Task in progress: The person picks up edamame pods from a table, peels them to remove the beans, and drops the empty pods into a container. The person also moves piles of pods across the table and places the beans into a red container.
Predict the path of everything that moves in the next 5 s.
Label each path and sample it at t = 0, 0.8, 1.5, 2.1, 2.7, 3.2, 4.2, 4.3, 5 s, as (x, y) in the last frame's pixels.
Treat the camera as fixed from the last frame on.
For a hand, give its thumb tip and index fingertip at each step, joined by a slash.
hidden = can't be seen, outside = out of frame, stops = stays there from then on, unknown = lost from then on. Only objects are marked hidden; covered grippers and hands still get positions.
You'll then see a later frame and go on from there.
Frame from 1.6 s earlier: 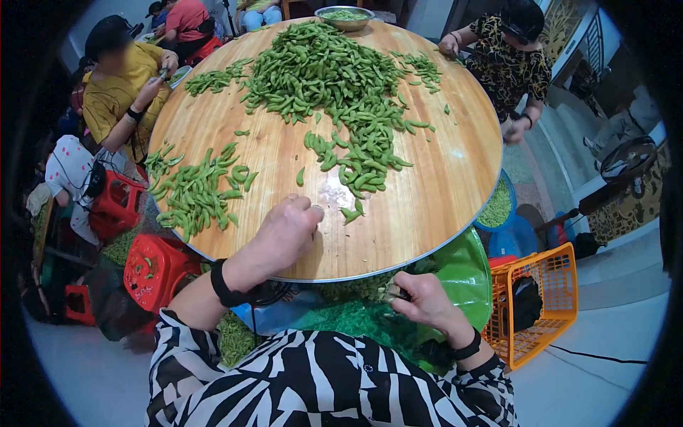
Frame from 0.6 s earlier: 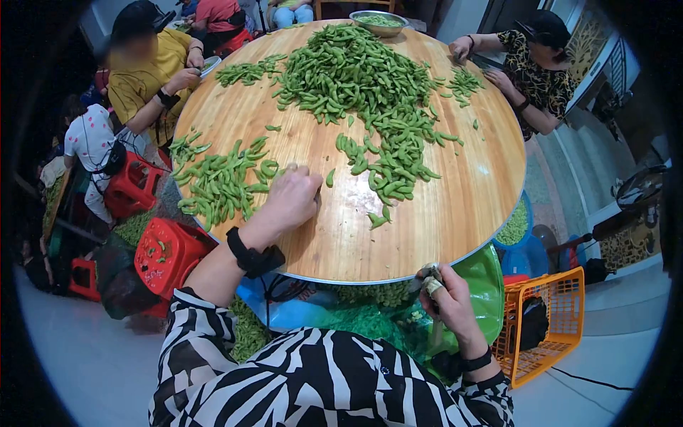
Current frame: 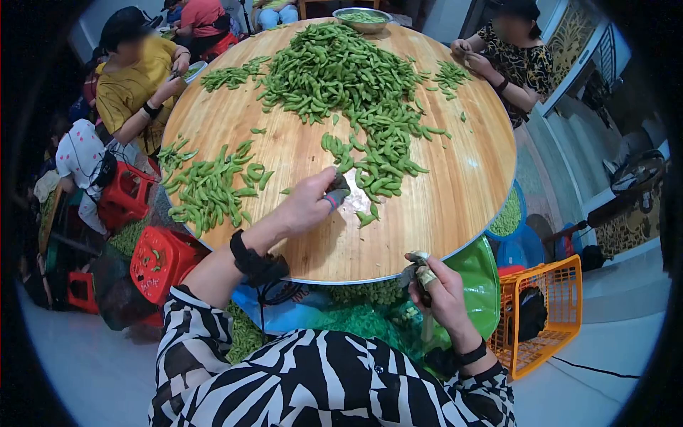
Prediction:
green edamame pod: (337, 177) (331, 210) stops
green edamame pod: (365, 219) (388, 232) (409, 245) (410, 251) (409, 262) (409, 266) hidden hidden hidden
left hand: (339, 199)/(339, 191) (361, 222)/(365, 217) (403, 249)/(408, 235) (405, 247)/(404, 231) (405, 259)/(408, 244) (395, 266)/(401, 259) (341, 269)/(350, 257) (318, 233)/(327, 222) (364, 223)/(374, 213)
right hand: (424, 272)/(409, 258) (424, 275)/(412, 259) (420, 262)/(406, 242) (418, 268)/(411, 241) (416, 282)/(411, 263) (414, 275)/(399, 271) (414, 296)/(417, 288) (411, 297)/(410, 288) (423, 266)/(406, 250)

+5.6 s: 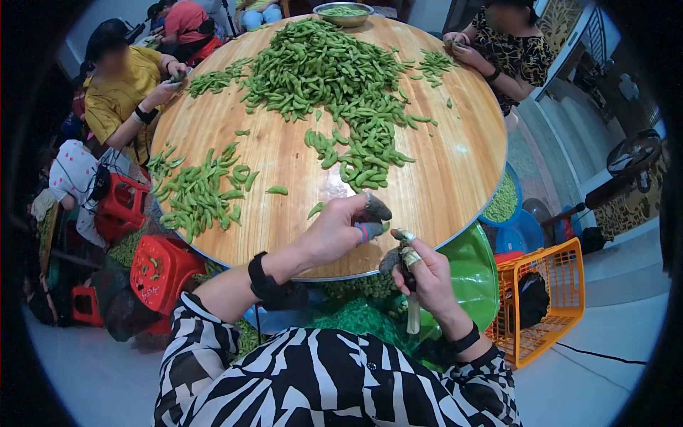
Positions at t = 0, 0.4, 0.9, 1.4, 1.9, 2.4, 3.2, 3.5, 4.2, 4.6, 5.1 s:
small knife with pale handle: (411, 290) (406, 290) (409, 291) (412, 288) hidden hidden (417, 282) (418, 282) (450, 284) (439, 288) (416, 288)
green edamame pod: (277, 191) (277, 191) (277, 191) (277, 191) (277, 191) (278, 190) (287, 188) stops
green edamame pod: (384, 226) (391, 239) (390, 242) (395, 250) hidden hidden hidden hidden hidden hidden hidden
green edamame pod: hidden hidden hidden hidden hidden hidden hidden hidden hidden (331, 157) (375, 205)
left hand: (380, 232)/(386, 214) (386, 243)/(384, 219) (384, 244)/(382, 221) (386, 243)/(388, 220) (353, 239)/(366, 226) (263, 196)/(271, 185) (282, 186)/(290, 178) (353, 207)/(363, 202) (389, 272)/(402, 266) (326, 162)/(326, 155) (369, 208)/(370, 208)
right hand: (408, 254)/(393, 236) (404, 255)/(390, 230) (403, 259)/(390, 235) (405, 263)/(395, 238) (406, 280)/(404, 262) (397, 289)/(392, 272) (415, 277)/(406, 263) (417, 275)/(407, 260) (459, 251)/(444, 239) (452, 254)/(428, 244) (419, 245)/(401, 227)

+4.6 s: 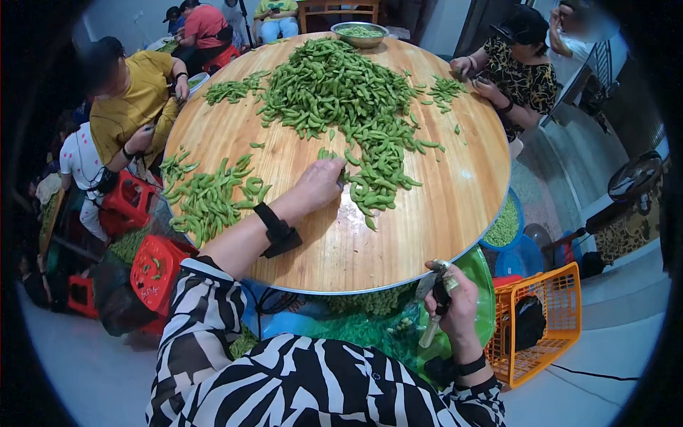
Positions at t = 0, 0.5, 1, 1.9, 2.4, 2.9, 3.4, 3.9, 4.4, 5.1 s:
small knife with pale handle: (439, 305) (417, 305) (412, 308) (421, 318) (417, 323) (417, 316) (430, 286) (415, 302) (402, 302) (407, 323)
green edamame pod: (343, 176) (383, 225) (405, 256) (408, 272) (404, 270) (406, 270) (402, 278) (396, 280) hidden hidden
handful of edamame pods: (327, 155) (327, 155) (327, 155) (327, 155) (327, 155) (327, 155) (327, 155) (327, 155) (327, 155) (338, 177)
left hand: (338, 181)/(338, 174) (378, 228)/(379, 228) (396, 263)/(402, 255) (400, 275)/(403, 269) (381, 273)/(395, 262) (394, 272)/(398, 265) (390, 279)/(396, 272) (388, 279)/(393, 263) (323, 252)/(328, 240) (326, 162)/(324, 155)
right hand: (453, 274)/(430, 264) (423, 264)/(406, 247) (417, 270)/(401, 249) (422, 277)/(401, 264) (419, 273)/(399, 259) (414, 277)/(404, 262) (421, 282)/(423, 271) (398, 285)/(402, 282) (395, 309)/(387, 300) (416, 283)/(400, 282)

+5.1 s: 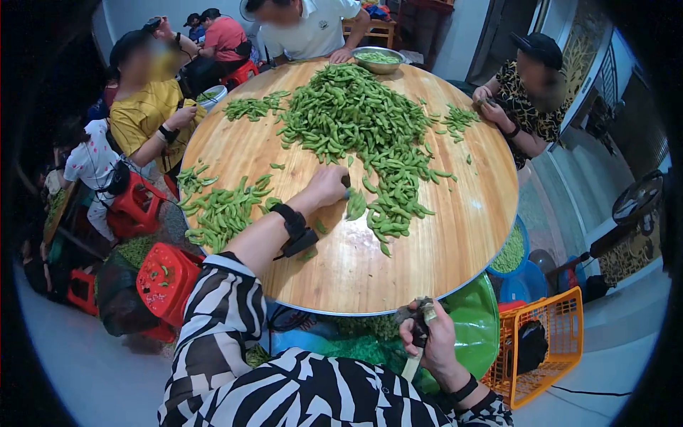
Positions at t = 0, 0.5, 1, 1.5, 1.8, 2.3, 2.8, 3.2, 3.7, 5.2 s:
small knife with pale handle: (417, 344) (418, 325) (419, 331) (423, 332) (421, 337) (421, 338) (431, 302) (426, 307) (417, 313) (428, 336)
green edamame pod: hidden (402, 255) (413, 279) (414, 285) (408, 287) (413, 286) (413, 298) (405, 298) (401, 307) hidden
handful of edamame pods: (355, 203) (361, 225) stops
left hand: (344, 187)/(342, 181) (395, 256)/(399, 246) (407, 278)/(406, 254) (403, 275)/(407, 262) (401, 292)/(405, 277) (407, 291)/(409, 284) (400, 304)/(409, 296) (395, 299)/(402, 283) (396, 307)/(402, 293) (302, 219)/(305, 217)
right hand: (428, 307)/(412, 306) (425, 289)/(409, 273) (427, 292)/(410, 274) (426, 296)/(413, 275) (424, 298)/(409, 279) (427, 299)/(410, 280) (417, 302)/(420, 294) (412, 309)/(417, 296) (405, 319)/(411, 306) (433, 306)/(416, 299)

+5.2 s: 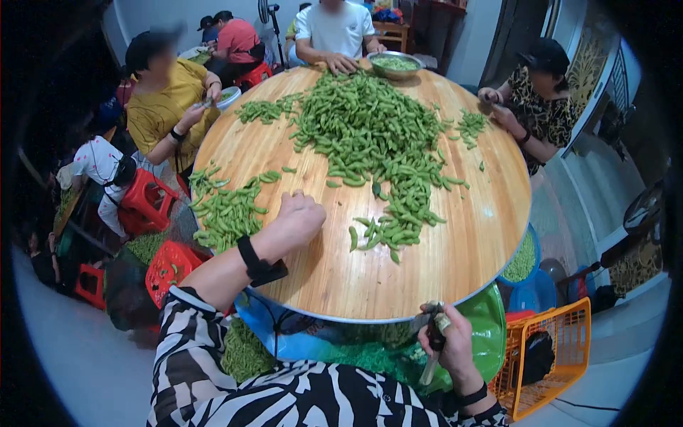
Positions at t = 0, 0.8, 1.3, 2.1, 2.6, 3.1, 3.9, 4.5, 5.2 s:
small knife with pale handle: (434, 346) hidden hidden hidden (418, 326) (418, 326) (430, 311) hidden hidden
green edamame pod: hidden hidden (412, 289) (415, 298) (416, 301) (418, 296) (415, 312) (413, 323) (413, 335)
left hand: (312, 225)/(315, 222) (402, 291)/(407, 277) (402, 292)/(404, 270) (403, 300)/(405, 278) (401, 306)/(406, 290) (400, 304)/(409, 292) (401, 316)/(410, 308) (395, 330)/(406, 322) (402, 341)/(408, 326)
right hand: (441, 316)/(424, 308) (424, 292)/(406, 291) (424, 299)/(405, 292) (425, 303)/(408, 308) (432, 302)/(415, 312) (431, 301)/(414, 317) (422, 312)/(426, 298) (421, 327)/(421, 318) (415, 344)/(418, 331)

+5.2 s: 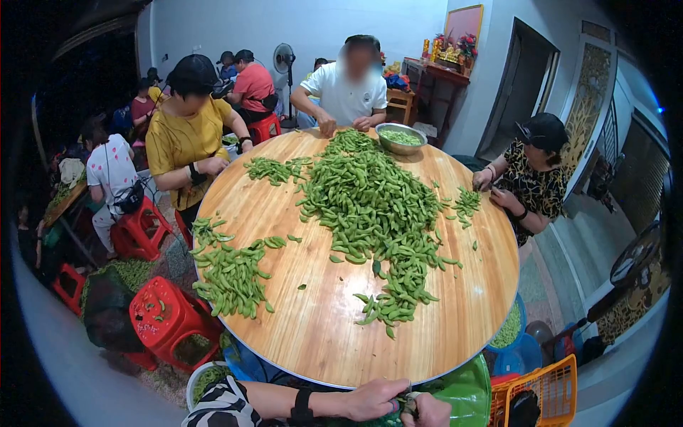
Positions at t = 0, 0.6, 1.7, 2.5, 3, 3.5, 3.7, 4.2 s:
small pile of edamame pods: (229, 274) (229, 274) (229, 274) (225, 268) (221, 250) stops
green edamame pod: (404, 401) (410, 400) (332, 320) (305, 297) (305, 297) (305, 297) (305, 297) hidden
left hand: (394, 406)/(399, 393) (397, 412)/(411, 397) (329, 329)/(331, 319) (277, 303)/(285, 286) (217, 283)/(223, 271) (228, 282)/(231, 274) (255, 291)/(260, 280) (258, 278)/(268, 269)
right hand: (408, 409)/(411, 398) (422, 406)/(423, 395) (409, 400)/(406, 393) (420, 362)/(409, 361) stops

